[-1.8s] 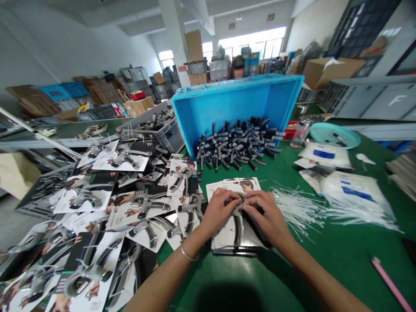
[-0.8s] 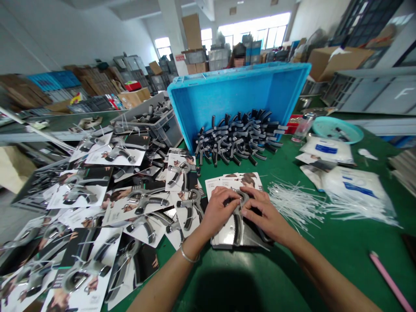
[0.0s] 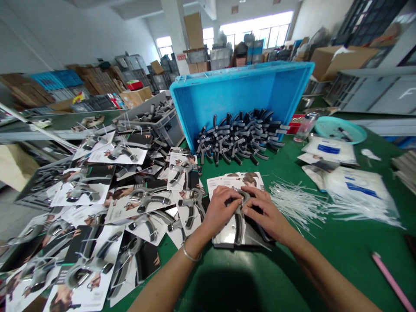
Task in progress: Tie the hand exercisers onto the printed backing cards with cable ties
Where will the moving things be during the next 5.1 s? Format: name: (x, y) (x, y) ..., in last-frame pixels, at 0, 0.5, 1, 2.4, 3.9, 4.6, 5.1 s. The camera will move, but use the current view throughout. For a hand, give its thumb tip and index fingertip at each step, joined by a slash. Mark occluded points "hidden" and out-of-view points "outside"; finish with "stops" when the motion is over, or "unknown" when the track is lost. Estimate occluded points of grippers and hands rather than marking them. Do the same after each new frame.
left hand: (242, 201)/(243, 201) (244, 198)/(244, 203) (253, 238)/(250, 228) (231, 230)/(233, 229) (228, 232)/(230, 229) (231, 233)/(233, 237) (232, 235)/(233, 238)
right hand: (244, 208)/(244, 212) (246, 203)/(244, 197) (248, 203)/(245, 198) (237, 230)/(238, 230) (239, 230)/(242, 236) (235, 233)/(236, 233) (237, 233)/(238, 235)

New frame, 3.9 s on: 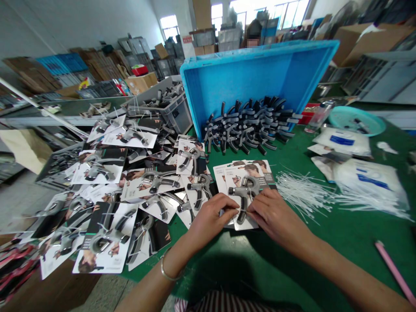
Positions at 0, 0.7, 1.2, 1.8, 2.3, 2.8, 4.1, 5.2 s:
grey hand exerciser: (244, 194) (246, 193) (245, 192) (242, 192) (169, 117) (184, 126) stops
printed backing card: (246, 199) (247, 200) (247, 198) (246, 194) (167, 116) (182, 126) stops
printed backing card: hidden hidden hidden hidden (248, 190) (248, 192) (226, 216) (221, 214)
white cable tie: hidden hidden hidden hidden hidden hidden (255, 176) (240, 199)
left hand: (237, 211)/(239, 210) (240, 212)/(242, 216) (241, 214)/(242, 217) (238, 217)/(239, 202) (173, 132)/(164, 118) (232, 196)/(225, 186) (215, 215)/(213, 202) (211, 213)/(209, 202)
right hand: (248, 210)/(250, 216) (243, 212)/(245, 213) (245, 213)/(247, 214) (245, 217)/(244, 221) (291, 210)/(284, 211) (296, 198)/(293, 195) (260, 172)/(261, 175) (243, 201)/(239, 196)

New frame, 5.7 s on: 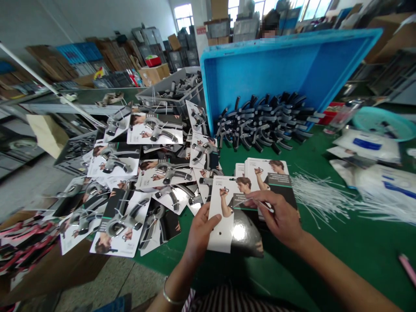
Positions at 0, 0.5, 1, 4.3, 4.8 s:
printed backing card: (235, 214) (243, 205) (245, 206) (228, 215) (234, 213)
white cable tie: (254, 203) (249, 195) (249, 197) (230, 207) (242, 206)
left hand: (222, 215)/(219, 203) (219, 197)/(225, 194) (228, 208)/(233, 203) unknown
right hand: (259, 204)/(253, 199) (246, 198)/(243, 198) (245, 199)/(244, 201) (231, 214)/(228, 206) (249, 204)/(246, 207)

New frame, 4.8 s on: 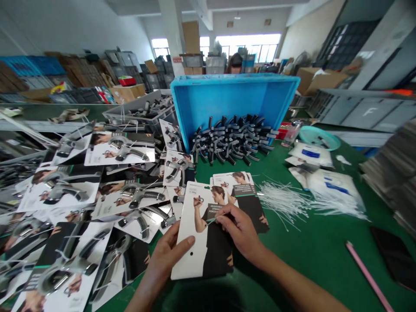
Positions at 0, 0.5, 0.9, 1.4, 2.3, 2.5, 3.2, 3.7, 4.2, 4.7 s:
printed backing card: (205, 229) (224, 218) (214, 219) (224, 218) (224, 207) (224, 207) (221, 213) (221, 213) (222, 216) (224, 218)
white cable tie: (213, 220) (230, 209) (220, 208) (229, 208) hidden hidden hidden hidden hidden hidden
white cable tie: hidden hidden (277, 201) (273, 192) (234, 218) (231, 210) (222, 189) (209, 199) (208, 199) (206, 200)
left hand: (195, 233)/(191, 217) (203, 222)/(201, 211) (191, 219)/(190, 210) (198, 209)/(201, 206) (213, 234)/(217, 236) (186, 226)/(186, 223) (199, 210)/(199, 206) (205, 212)/(202, 207) (198, 229)/(203, 225) (203, 216)/(204, 208)
right hand: (219, 217)/(218, 220) (271, 209)/(269, 209) (280, 200)/(280, 204) (279, 191)/(278, 194) (225, 220)/(226, 225) unknown

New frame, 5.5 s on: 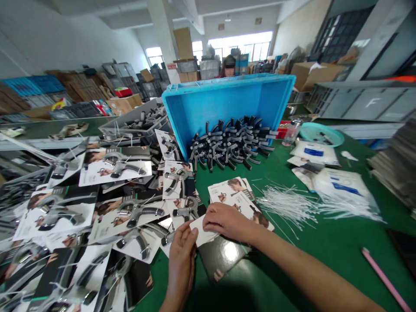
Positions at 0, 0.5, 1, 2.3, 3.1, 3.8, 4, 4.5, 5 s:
printed backing card: (224, 236) (216, 209) hidden (234, 228) (232, 225) stops
grey hand exerciser: hidden hidden (250, 160) (232, 221) (231, 221) stops
white cable tie: (207, 227) (209, 236) hidden (226, 245) stops
right hand: (204, 227)/(205, 229) (254, 164)/(251, 164) (250, 162)/(252, 163) (231, 215)/(232, 218) (230, 221)/(233, 226) (230, 220)/(232, 225) (229, 217)/(230, 222) (230, 219)/(232, 224) (230, 213)/(231, 219)

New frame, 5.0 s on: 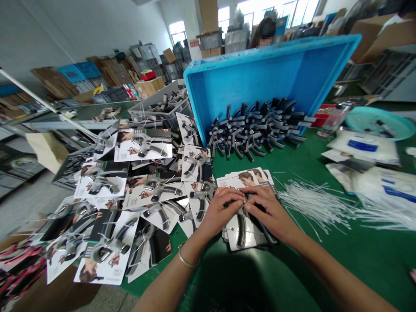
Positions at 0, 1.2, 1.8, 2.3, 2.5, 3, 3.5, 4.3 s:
printed backing card: (247, 218) (250, 210) (245, 215) stops
left hand: (243, 201)/(247, 202) (227, 238)/(229, 229) (235, 237)/(238, 234) (239, 234)/(242, 233) (242, 235)/(245, 232) (240, 235)/(243, 233) (240, 235)/(245, 233) (238, 235)/(241, 234)
right hand: (247, 204)/(247, 210) (248, 232)/(249, 234) (244, 236)/(244, 236) (252, 233)/(255, 236) (251, 233)/(254, 236) (249, 233)/(253, 237) (246, 233)/(251, 237) (245, 233)/(251, 237)

